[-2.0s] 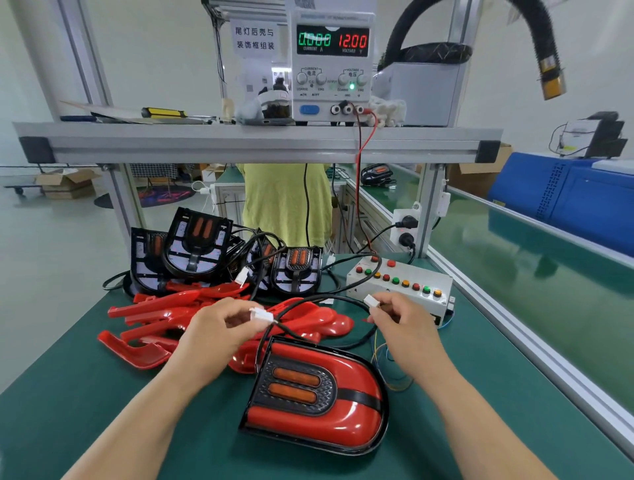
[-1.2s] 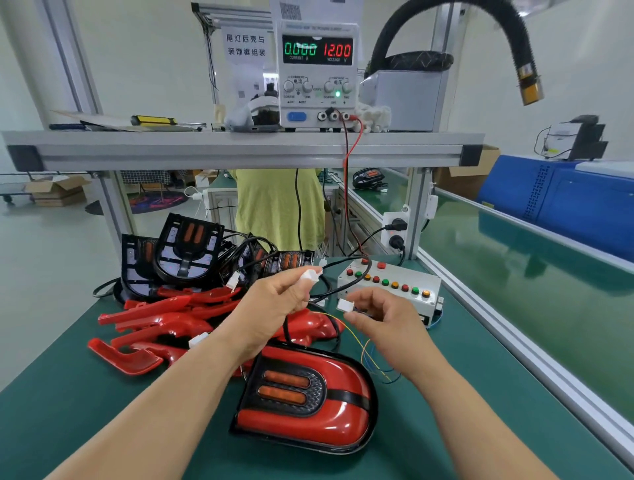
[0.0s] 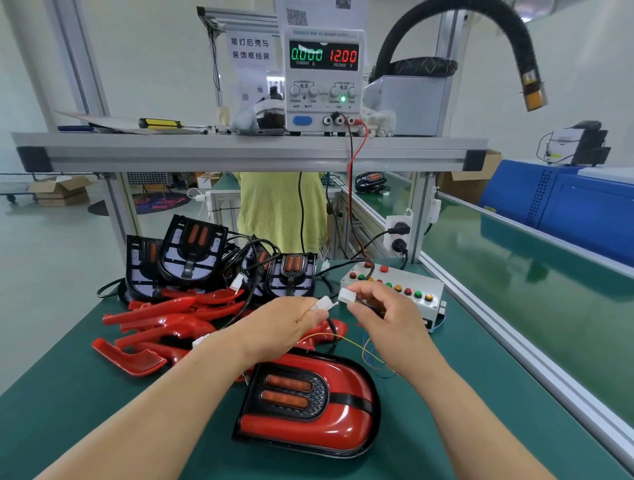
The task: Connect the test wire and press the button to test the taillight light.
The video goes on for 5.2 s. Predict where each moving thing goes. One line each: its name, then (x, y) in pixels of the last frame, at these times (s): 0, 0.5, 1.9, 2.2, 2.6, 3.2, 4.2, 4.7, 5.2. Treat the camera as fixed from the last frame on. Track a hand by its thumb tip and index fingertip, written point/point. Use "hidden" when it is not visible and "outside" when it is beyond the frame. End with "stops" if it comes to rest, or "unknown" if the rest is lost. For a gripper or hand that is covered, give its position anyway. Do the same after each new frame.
test wire with white connector: (348, 296) (345, 302) (344, 292) (338, 298) (334, 305) (332, 309) (313, 300) (317, 303) (317, 305)
left hand: (326, 309)/(313, 328) (308, 284)/(306, 294) (310, 287)/(314, 312) (313, 298)/(310, 324) (315, 303)/(311, 328) (315, 313)/(322, 307) (286, 314)/(298, 316) stops
right hand: (347, 302)/(344, 287) (344, 308)/(342, 297) (346, 296)/(339, 282) (343, 304)/(333, 290) (336, 310)/(326, 297) (333, 315)/(330, 306) (343, 289)/(337, 277) (338, 292)/(343, 293) (350, 298)/(332, 288)

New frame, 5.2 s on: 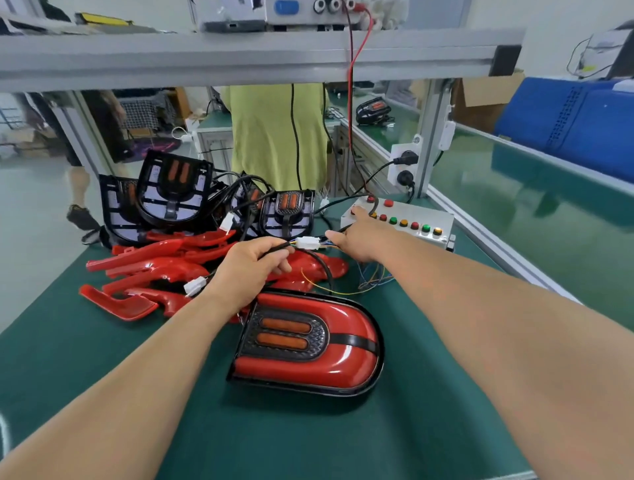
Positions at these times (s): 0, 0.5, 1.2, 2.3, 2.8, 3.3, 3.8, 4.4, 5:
right hand: (352, 235)/(332, 226) (342, 237)/(323, 233) (369, 225)/(376, 230) (350, 248)/(367, 237) (352, 252)/(364, 239) (353, 253)/(364, 241) stops

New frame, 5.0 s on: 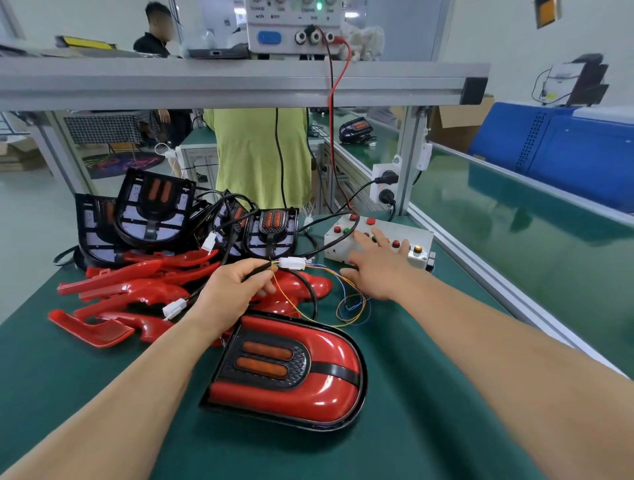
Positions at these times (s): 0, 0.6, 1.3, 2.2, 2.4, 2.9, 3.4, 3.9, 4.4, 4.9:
red and black taillight: (287, 370) (287, 370) (287, 370) (287, 370) (287, 370) (287, 370) (287, 370) (287, 370) (285, 382) (284, 283)
test wire with white connector: (299, 263) (302, 262) (299, 266) (301, 270) (302, 269) (313, 262) (344, 285) (336, 290) hidden hidden
left hand: (267, 272)/(279, 273) (267, 267)/(278, 268) (290, 272)/(299, 261) (295, 274)/(303, 264) (296, 273)/(301, 264) (282, 269)/(291, 262) (260, 270)/(264, 251) (288, 319)/(283, 323) (295, 345)/(289, 348) (259, 256)/(275, 272)
right hand: (341, 268)/(345, 262) (306, 255)/(307, 255) (297, 273)/(296, 264) (295, 277)/(295, 271) (296, 275)/(298, 275) (310, 271)/(321, 285) (340, 290)/(351, 289) (330, 290)/(323, 284) (329, 281)/(325, 293) (328, 279)/(314, 266)

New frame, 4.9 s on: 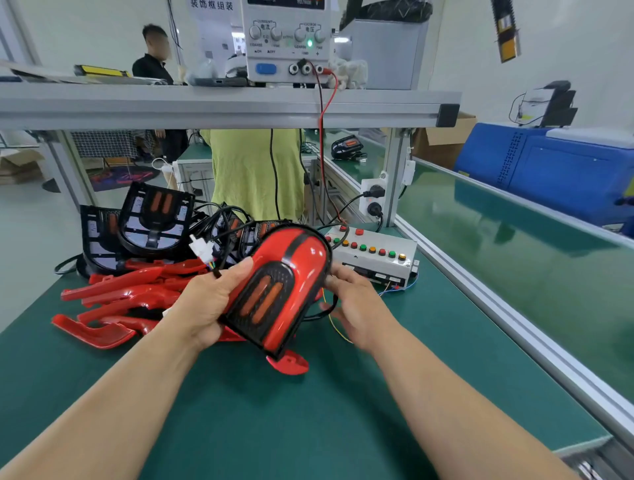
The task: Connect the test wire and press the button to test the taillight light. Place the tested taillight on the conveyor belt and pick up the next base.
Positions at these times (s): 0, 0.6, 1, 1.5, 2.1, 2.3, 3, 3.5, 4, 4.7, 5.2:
red and black taillight: (277, 287) (284, 232) (296, 231) (344, 225) (537, 235) (624, 258) outside outside outside outside outside
left hand: (255, 261)/(269, 276) (242, 218)/(269, 247) (249, 250)/(264, 251) (291, 193)/(321, 217) (478, 231)/(496, 239) (552, 254)/(572, 262) outside outside outside outside (584, 297)/(599, 307)
right hand: (319, 283)/(305, 271) (314, 238)/(299, 239) (329, 243)/(305, 242) (377, 226)/(369, 214) (586, 244)/(569, 226) outside outside outside outside outside outside

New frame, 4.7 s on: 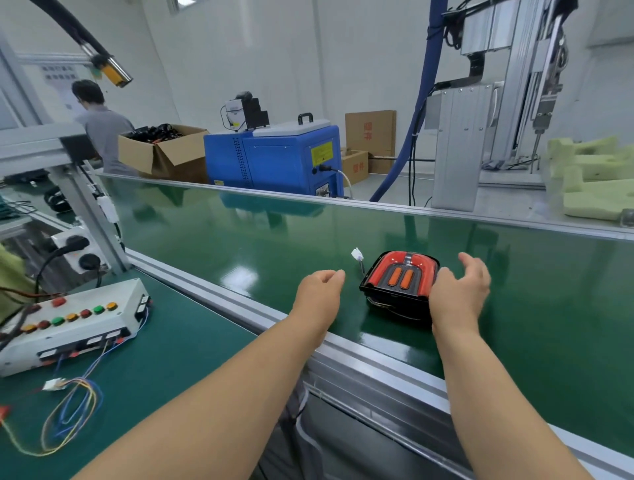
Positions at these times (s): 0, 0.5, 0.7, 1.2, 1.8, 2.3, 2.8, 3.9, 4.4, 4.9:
left hand: (340, 274)/(340, 283) (212, 278)/(223, 280) (143, 295)/(157, 295) outside outside outside outside outside outside outside
right hand: (447, 274)/(460, 252) (318, 242)/(298, 230) (229, 266)/(202, 259) outside outside outside outside outside outside outside

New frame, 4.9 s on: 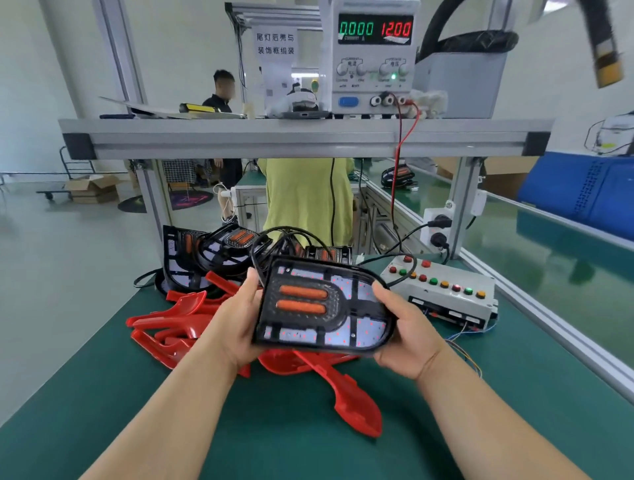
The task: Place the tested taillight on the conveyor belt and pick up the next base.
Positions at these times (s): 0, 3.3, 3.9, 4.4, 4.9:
black taillight base with orange strips: (322, 305) hidden (342, 305) (359, 305) (372, 313)

